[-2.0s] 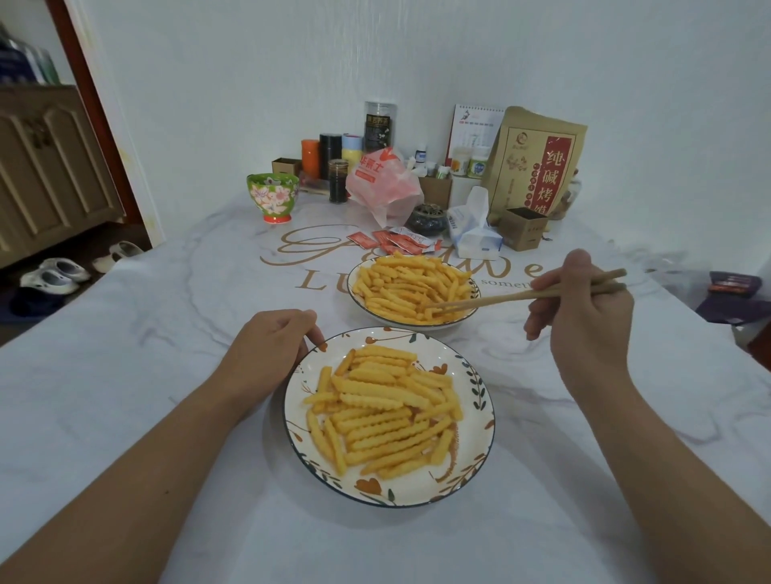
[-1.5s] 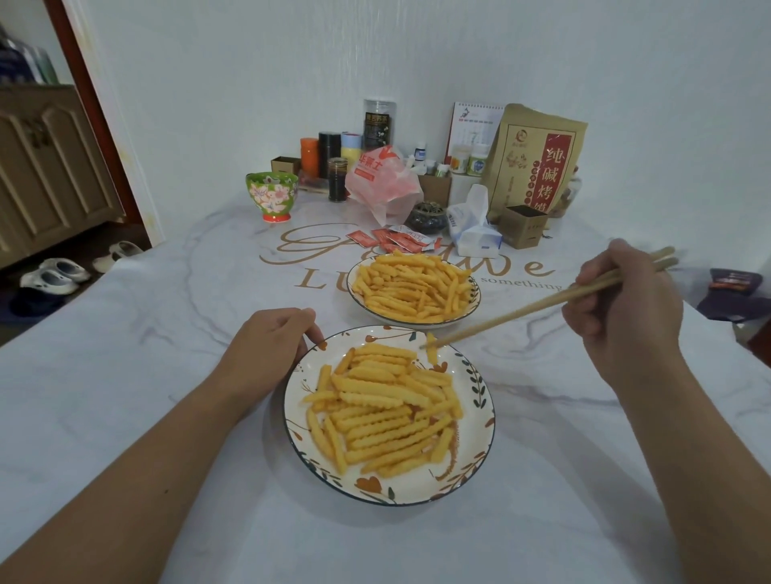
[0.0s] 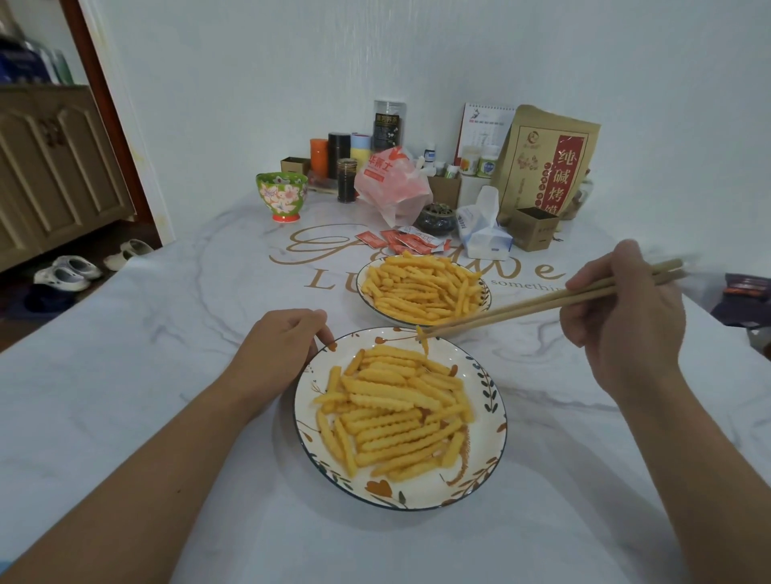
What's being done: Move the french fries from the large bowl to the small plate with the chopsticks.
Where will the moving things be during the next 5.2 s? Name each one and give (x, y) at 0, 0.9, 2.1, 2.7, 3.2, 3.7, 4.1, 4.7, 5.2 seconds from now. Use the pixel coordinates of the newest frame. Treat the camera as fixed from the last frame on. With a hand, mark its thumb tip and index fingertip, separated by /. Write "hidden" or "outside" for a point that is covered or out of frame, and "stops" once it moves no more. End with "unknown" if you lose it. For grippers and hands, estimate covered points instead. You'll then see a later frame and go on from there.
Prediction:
pair of wooden chopsticks: (552, 301) (544, 290) (544, 286) (533, 355) (547, 292) (492, 307) (499, 305) (536, 300) (572, 280)
long crinkle-cut fry: hidden hidden (409, 291) (415, 466) (411, 474) stops
crinkle-cut fry: hidden hidden hidden hidden hidden hidden hidden (400, 321) (399, 427)
right hand: (620, 242)/(574, 287) (590, 249)/(547, 281) (616, 246)/(567, 277) (571, 265)/(562, 310) (606, 249)/(573, 280) (524, 269)/(491, 299) (528, 273)/(494, 297) (626, 242)/(568, 283) (650, 241)/(593, 272)

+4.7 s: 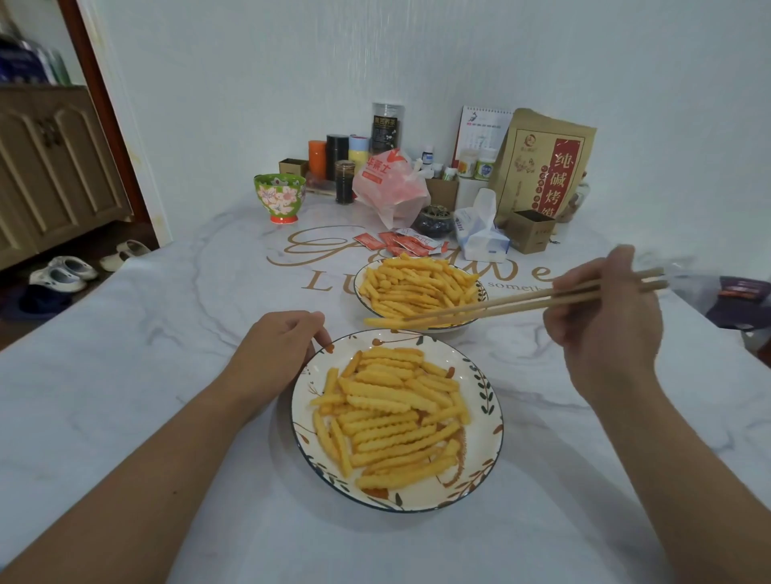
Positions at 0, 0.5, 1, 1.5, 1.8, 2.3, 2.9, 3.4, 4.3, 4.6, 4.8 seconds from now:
pair of wooden chopsticks: (532, 302) (568, 282) (548, 292) (526, 328) (525, 311) (489, 303) (533, 302) (519, 290) (482, 272) (535, 302) (552, 301)
crinkle-cut fry: (398, 323) (396, 429) stops
crinkle-cut fry: hidden hidden hidden hidden hidden hidden (391, 337) (399, 455) stops
short french fry: hidden hidden hidden hidden hidden hidden hidden hidden hidden (417, 368) (433, 374)
right hand: (621, 245)/(564, 286) (645, 244)/(589, 275) (590, 257)/(550, 286) (589, 254)/(564, 297) (592, 251)/(564, 288) (530, 269)/(494, 295) (605, 247)/(561, 286) (582, 259)/(548, 282) (545, 226)/(493, 263) (598, 220)/(564, 275) (610, 221)/(580, 272)

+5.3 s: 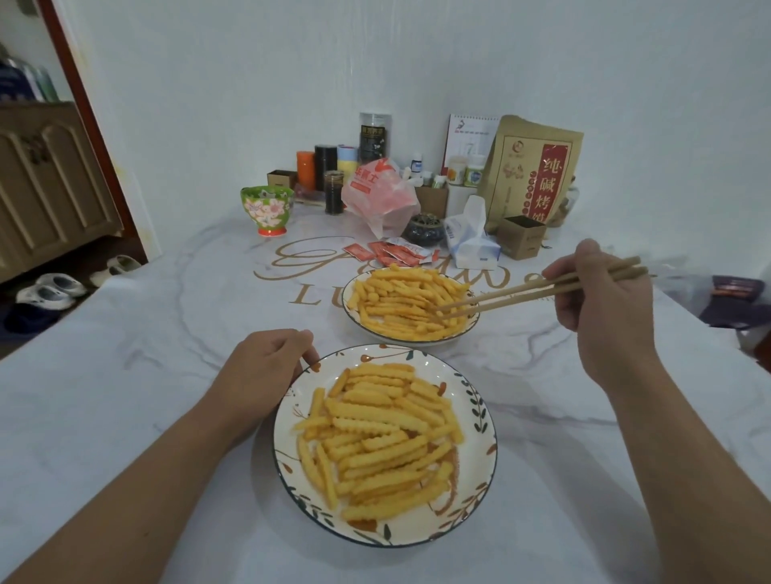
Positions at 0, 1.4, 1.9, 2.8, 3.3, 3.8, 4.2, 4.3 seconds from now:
pair of wooden chopsticks: (540, 290) (525, 289) (465, 305) (446, 327) (501, 298) (477, 305) stops
right hand: (587, 239)/(548, 275) (567, 244)/(538, 277) (513, 264)/(473, 297) (513, 256)/(480, 303) (555, 247)/(510, 283) (524, 257)/(487, 294) (509, 270)/(483, 301) (523, 266)/(488, 300)

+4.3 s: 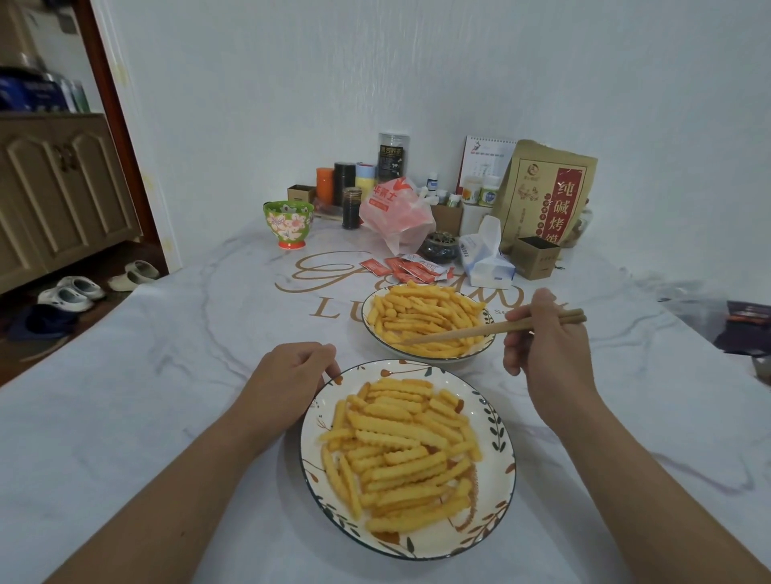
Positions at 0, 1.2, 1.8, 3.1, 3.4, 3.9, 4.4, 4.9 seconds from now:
pair of wooden chopsticks: (494, 329) (550, 315) (540, 323) (538, 320) (497, 347) (535, 313) (504, 327) (483, 355)
right hand: (542, 289)/(507, 320) (611, 265)/(564, 301) (601, 273)/(554, 309) (604, 280)/(566, 308) (558, 276)/(533, 314) (586, 273)/(545, 303) (555, 282)/(512, 314) (549, 273)/(516, 320)

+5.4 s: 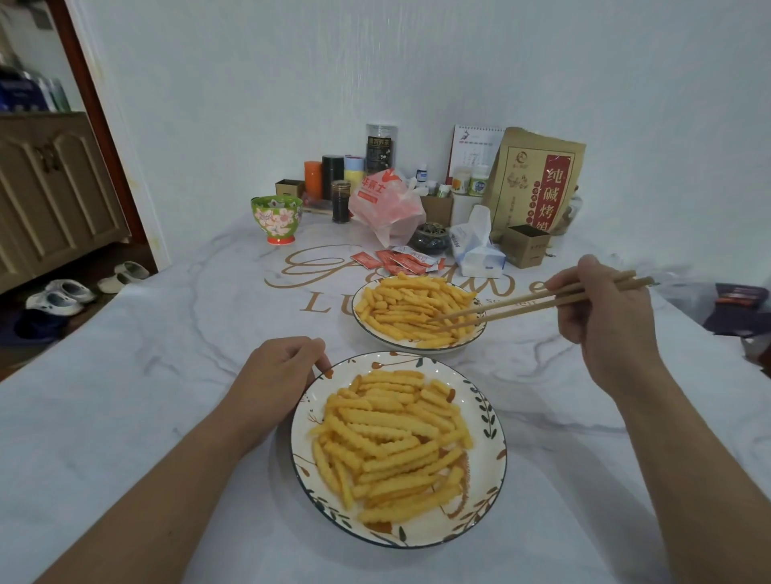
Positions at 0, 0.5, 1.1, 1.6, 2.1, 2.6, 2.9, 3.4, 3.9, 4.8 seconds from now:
pair of wooden chopsticks: (545, 301) (525, 311) (490, 366) (515, 304) (475, 317) (467, 318) (504, 304) (509, 346) (519, 308) (479, 337)
right hand: (586, 252)/(550, 286) (582, 257)/(543, 297) (536, 265)/(520, 313) (554, 265)/(524, 292) (509, 277)/(483, 309) (500, 280)/(473, 312) (577, 256)/(543, 287) (553, 267)/(541, 302) (564, 260)/(532, 294) (538, 257)/(518, 304)

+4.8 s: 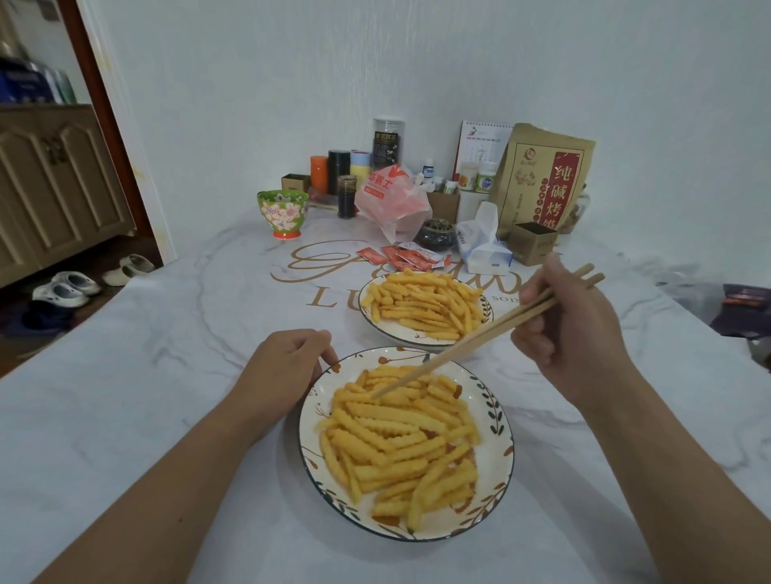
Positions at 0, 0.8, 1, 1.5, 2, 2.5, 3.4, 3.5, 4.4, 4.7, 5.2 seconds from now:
pair of wooden chopsticks: (488, 334) (528, 302) (534, 299) (531, 289) (513, 291) (490, 301) (513, 321) (510, 325) (512, 294) (523, 293) (513, 298)
long crinkle-cut fry: (373, 396) (359, 461) stops
short french fry: hidden hidden (419, 326) (409, 455) stops
right hand: (549, 254)/(528, 300) (572, 260)/(531, 294) (613, 249)/(576, 282) (583, 259)/(562, 279) (546, 266)/(517, 282) (512, 273)/(497, 298) (564, 256)/(538, 296) (544, 260)/(524, 306) (521, 267)/(499, 279) (517, 275)/(508, 280) (522, 272)/(501, 285)

